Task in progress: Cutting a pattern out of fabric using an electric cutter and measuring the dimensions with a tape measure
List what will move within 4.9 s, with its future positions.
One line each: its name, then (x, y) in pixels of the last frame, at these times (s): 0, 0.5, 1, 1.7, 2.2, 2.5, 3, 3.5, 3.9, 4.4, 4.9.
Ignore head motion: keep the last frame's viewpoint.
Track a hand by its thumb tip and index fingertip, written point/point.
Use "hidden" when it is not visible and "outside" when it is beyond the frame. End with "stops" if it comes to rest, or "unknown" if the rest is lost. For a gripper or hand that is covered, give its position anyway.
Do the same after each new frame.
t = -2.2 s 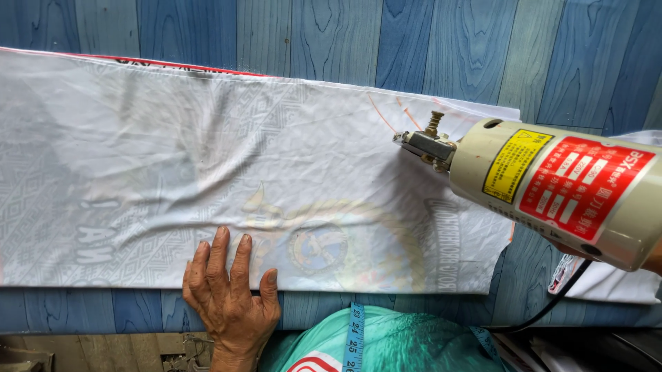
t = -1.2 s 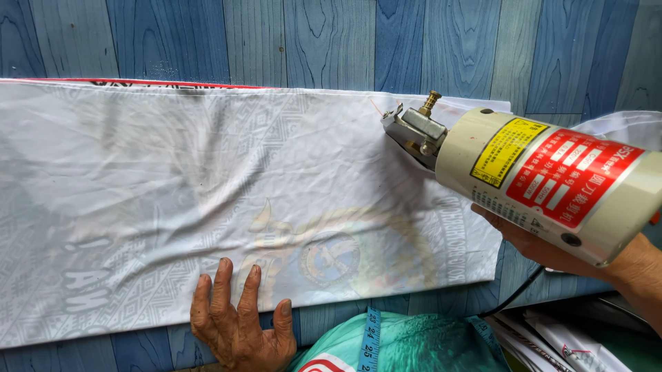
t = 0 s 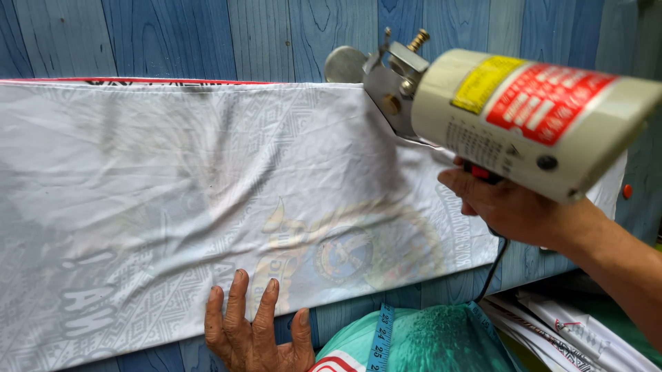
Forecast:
electric fabric cutter: (496, 114) (520, 89) (510, 55) outside outside outside stops
curved white fabric offcut: hidden (439, 109) (439, 109) (439, 109) (439, 109) (439, 109) (439, 109) (439, 109) (449, 108) (482, 72) (454, 77)
left hand: (303, 311)/(274, 286) (301, 323)/(273, 295) (298, 323)/(271, 297) (292, 305)/(266, 285) (282, 293)/(261, 279) (286, 284)/(273, 268) (348, 251)/(347, 232) (311, 287)/(310, 273) (399, 115)/(401, 92) (441, 57)/(432, 60) (395, 58)/(402, 62)
right hand: (444, 177)/(457, 183) (413, 94)/(429, 92) (427, 59)/(454, 55) outside outside unknown

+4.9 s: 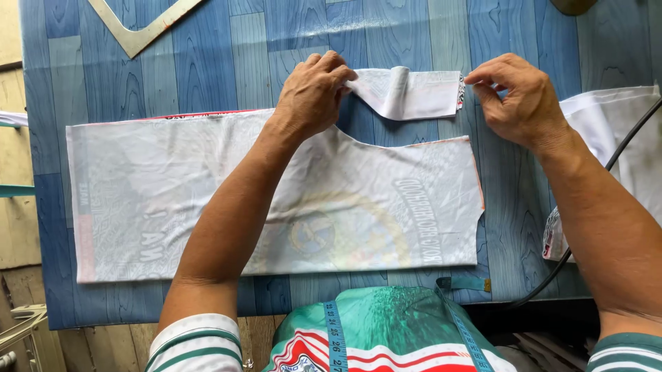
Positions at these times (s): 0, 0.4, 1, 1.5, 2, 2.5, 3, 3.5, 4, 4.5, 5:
curved white fabric offcut: (405, 93) (397, 84) (398, 83) (350, 83) (378, 81) (457, 69) outside (494, 276) hidden hidden hidden
white fabric scrap with patterned edge: hidden hidden hidden hidden (277, 53) (267, 51) (319, 40) (402, 61) stops
blue tape measure: (335, 337) (335, 337) (335, 337) (335, 337) (335, 337) (335, 337) (335, 337) (335, 337) (327, 356) outside outside
left hand: (340, 85)/(349, 87) (339, 90)/(335, 75) (343, 78)/(347, 80) (288, 47)/(290, 57) (226, 34)/(230, 41) (220, 49)/(219, 47) (294, 11)/(281, 25) (362, 156)/(371, 136) (351, 327)/(371, 330) (315, 362)/(324, 369) outside
right hand: (479, 87)/(466, 84) (451, 111)/(454, 86) (450, 89)/(454, 76) (389, 114)/(393, 71) (403, 95)/(400, 70) (491, 86)/(485, 76) outside (521, 274)/(525, 272) (513, 313)/(525, 317) (465, 240)/(463, 194) (429, 217)/(425, 161)

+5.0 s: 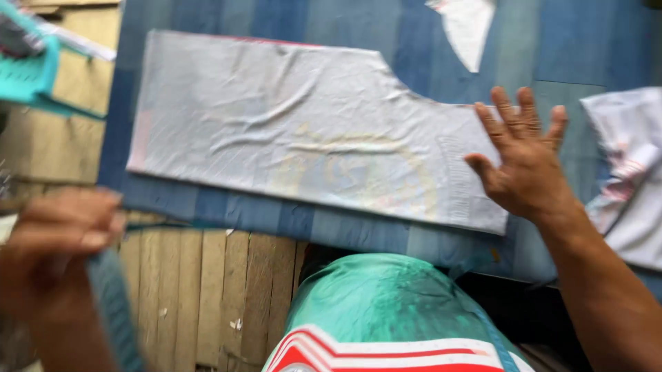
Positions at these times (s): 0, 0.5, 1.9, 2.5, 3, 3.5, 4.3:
blue tape measure: (112, 300) (215, 198) (446, 242) (426, 169) (412, 168) (400, 175) (433, 160)
left hand: (102, 260)/(114, 242) (196, 237)/(195, 205) (481, 214)/(517, 216) (393, 73)/(415, 73) (378, 52)/(382, 52) (381, 59)/(378, 53) (385, 63)/(382, 70)
right hand: (466, 160)/(473, 109) (587, 354)/(486, 328) (484, 273)/(468, 178) (455, 209)/(431, 206) (447, 197)/(437, 177) (436, 195)/(423, 182) (474, 177)/(463, 163)

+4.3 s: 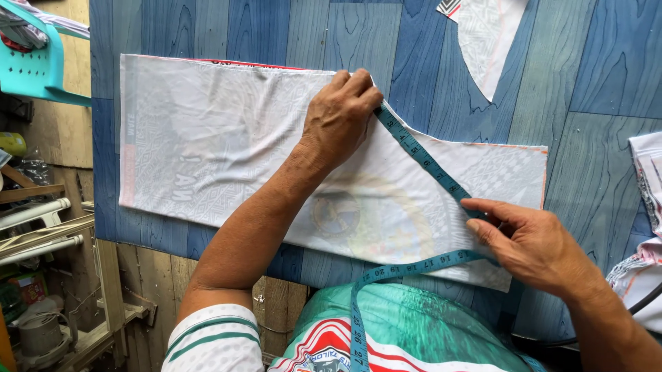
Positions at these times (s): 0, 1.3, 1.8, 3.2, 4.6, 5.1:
blue tape measure: (440, 174) (486, 154) (491, 145) (341, 318) stops
left hand: (372, 96)/(369, 103) (390, 120)/(393, 133) (395, 121)/(396, 128) (217, 98)/(200, 75) (309, 176)/(320, 160) (492, 146)/(492, 150)
right hand: (473, 227)/(464, 206) (551, 166)/(544, 164) (558, 150)/(550, 150) (577, 307)/(568, 276) (382, 338)/(390, 325) (442, 357)/(447, 337)

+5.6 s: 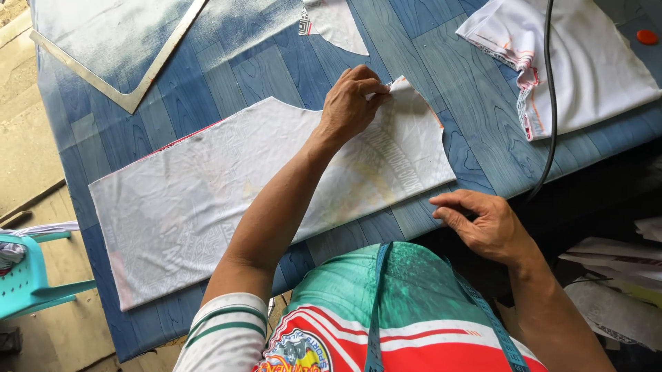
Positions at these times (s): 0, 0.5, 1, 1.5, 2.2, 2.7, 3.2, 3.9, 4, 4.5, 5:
large folded printed shirt panel: (269, 176) (265, 174) (264, 174) (266, 177) (263, 175) (261, 176) (258, 174) (259, 180) (257, 179) (252, 178) (248, 177)
left hand: (387, 94)/(390, 91) (383, 97)/(386, 95) (384, 105)/(385, 99) (386, 93)/(391, 92) (393, 158)/(396, 161) (385, 93)/(389, 97) (387, 95)/(388, 96) (381, 159)/(384, 157) (383, 111)/(383, 110) (382, 88)/(381, 90) (384, 94)/(388, 101)
right hand: (438, 214)/(432, 202) (434, 198)/(430, 189) (432, 194)/(426, 186) (417, 186)/(412, 178) (405, 178)/(405, 161) (413, 189)/(408, 190) (413, 189)/(408, 185) (413, 191)/(405, 190) (411, 194)/(406, 194) (409, 198)/(414, 192) (405, 196)/(409, 189)

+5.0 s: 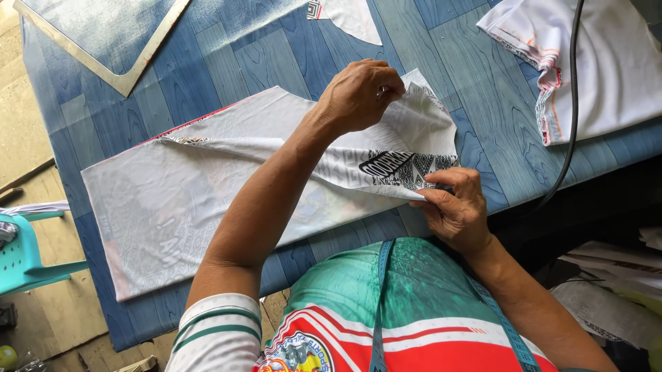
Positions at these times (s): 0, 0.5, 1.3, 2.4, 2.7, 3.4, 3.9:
large folded printed shirt panel: (248, 170) (253, 169) (274, 177) (288, 195) (272, 187) (281, 188) (275, 193)
left hand: (395, 89)/(399, 96) (392, 81)/(397, 89) (407, 174)/(407, 182) (331, 160)/(344, 143) (365, 160)/(373, 153) (376, 220)/(374, 220) (415, 194)/(412, 188)
right hand: (412, 198)/(417, 192) (417, 196)/(421, 190) (416, 199)/(426, 195) (446, 275)/(437, 275) (452, 272)/(435, 265) (459, 251)/(441, 247) (425, 232)/(423, 211)

